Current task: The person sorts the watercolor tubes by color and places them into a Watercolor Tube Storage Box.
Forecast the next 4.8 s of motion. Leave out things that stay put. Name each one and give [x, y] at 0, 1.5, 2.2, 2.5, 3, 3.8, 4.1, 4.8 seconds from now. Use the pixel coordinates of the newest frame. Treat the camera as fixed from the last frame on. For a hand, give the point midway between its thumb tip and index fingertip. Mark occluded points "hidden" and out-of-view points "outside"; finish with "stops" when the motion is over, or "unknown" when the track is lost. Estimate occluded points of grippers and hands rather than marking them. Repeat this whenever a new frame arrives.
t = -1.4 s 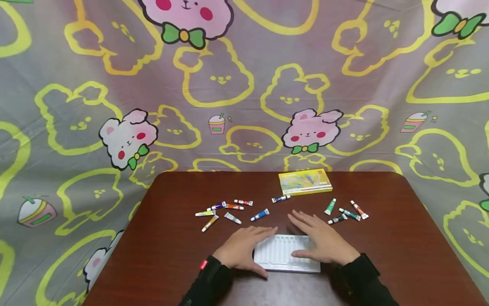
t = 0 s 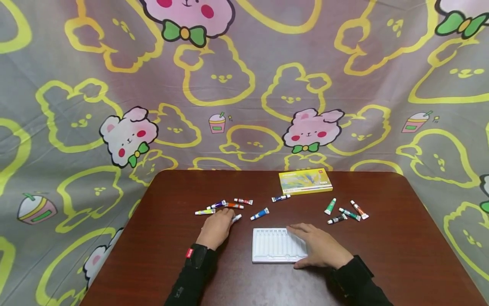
white paint tube: [234, 219] [250, 218] [249, 222] [244, 220] [246, 220] [257, 236] stops
left hand: [224, 217] [243, 217] [244, 220] [242, 216] [241, 215] [252, 233] stops

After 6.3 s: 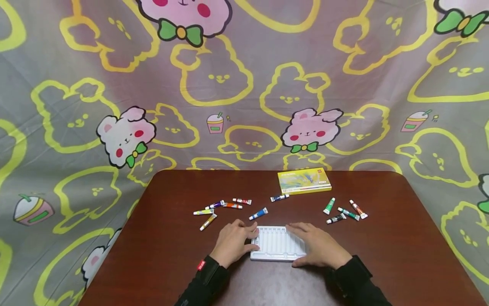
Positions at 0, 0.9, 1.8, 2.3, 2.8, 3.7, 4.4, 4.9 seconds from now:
lemon yellow paint tube: [203, 212] [203, 212] [207, 217] [207, 211] [212, 199] [212, 203] [220, 205] [224, 206]
left hand: [249, 235] [251, 239] [199, 212] [201, 208] [204, 193] [211, 196] [215, 202] [222, 204]

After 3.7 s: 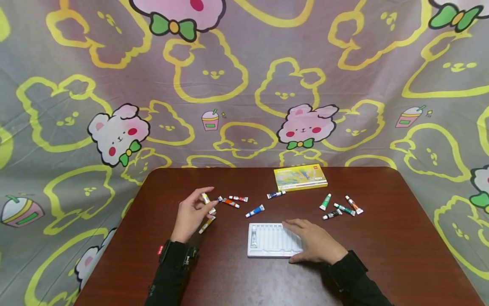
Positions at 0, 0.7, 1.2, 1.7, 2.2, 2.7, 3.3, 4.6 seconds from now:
lemon yellow paint tube: [208, 201] [216, 203] [220, 204] [249, 222] [257, 230] [257, 235] stops
left hand: [206, 194] [211, 200] [218, 202] [243, 219] [252, 228] [252, 231] [252, 231] [201, 214]

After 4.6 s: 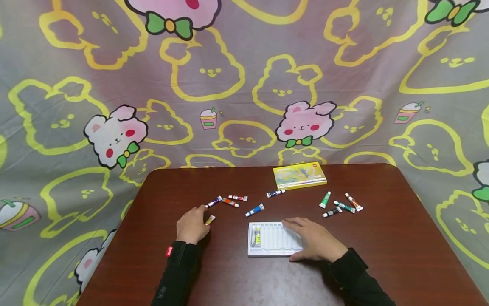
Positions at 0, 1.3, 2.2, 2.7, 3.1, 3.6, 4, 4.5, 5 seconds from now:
ochre yellow paint tube: [207, 223] [227, 203] [223, 204] [227, 204] [230, 207] [255, 221] [260, 228] [262, 235] [262, 236]
left hand: [201, 214] [216, 198] [212, 191] [220, 196] [225, 199] [249, 216] [254, 222] [255, 228] [254, 230]

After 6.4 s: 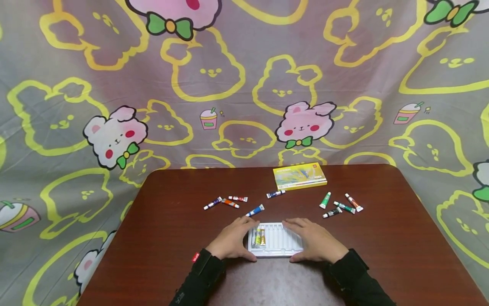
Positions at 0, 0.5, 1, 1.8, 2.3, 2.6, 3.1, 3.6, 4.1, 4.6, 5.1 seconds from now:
light green paint tube: [325, 200] [325, 200] [325, 200] [325, 200] [321, 202] [317, 204] [314, 214] stops
left hand: [248, 236] [249, 236] [248, 237] [248, 236] [248, 236] [249, 236] [248, 236] [248, 236] [249, 236] [225, 206] [226, 207]
right hand: [274, 237] [274, 237] [280, 230] [308, 209] [304, 215] [301, 218] [301, 214] [292, 220] [282, 236] stops

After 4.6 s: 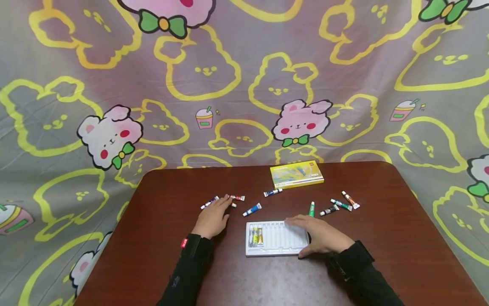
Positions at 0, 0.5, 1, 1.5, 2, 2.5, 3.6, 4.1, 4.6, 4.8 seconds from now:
orange paint tube: [228, 202] [230, 210] [243, 206] [253, 220] [264, 231] [264, 236] stops
left hand: [222, 205] [223, 207] [236, 203] [246, 216] [256, 225] [258, 229] [259, 234] [254, 239] stops

